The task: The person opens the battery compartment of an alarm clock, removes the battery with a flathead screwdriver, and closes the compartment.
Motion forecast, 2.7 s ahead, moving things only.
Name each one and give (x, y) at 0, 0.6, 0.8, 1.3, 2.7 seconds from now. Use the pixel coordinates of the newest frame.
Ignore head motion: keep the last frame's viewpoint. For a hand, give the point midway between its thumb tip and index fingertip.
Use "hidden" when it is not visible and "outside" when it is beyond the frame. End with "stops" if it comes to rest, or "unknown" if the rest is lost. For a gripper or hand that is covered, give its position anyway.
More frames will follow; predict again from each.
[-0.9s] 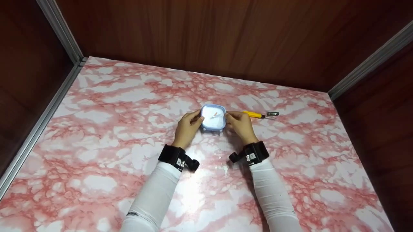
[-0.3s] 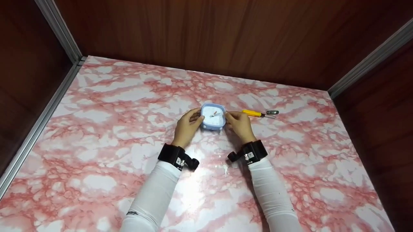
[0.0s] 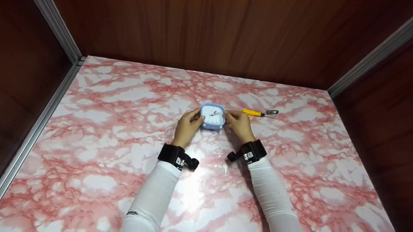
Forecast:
left hand: (206, 110) (206, 110) (206, 110) (206, 110) (175, 122)

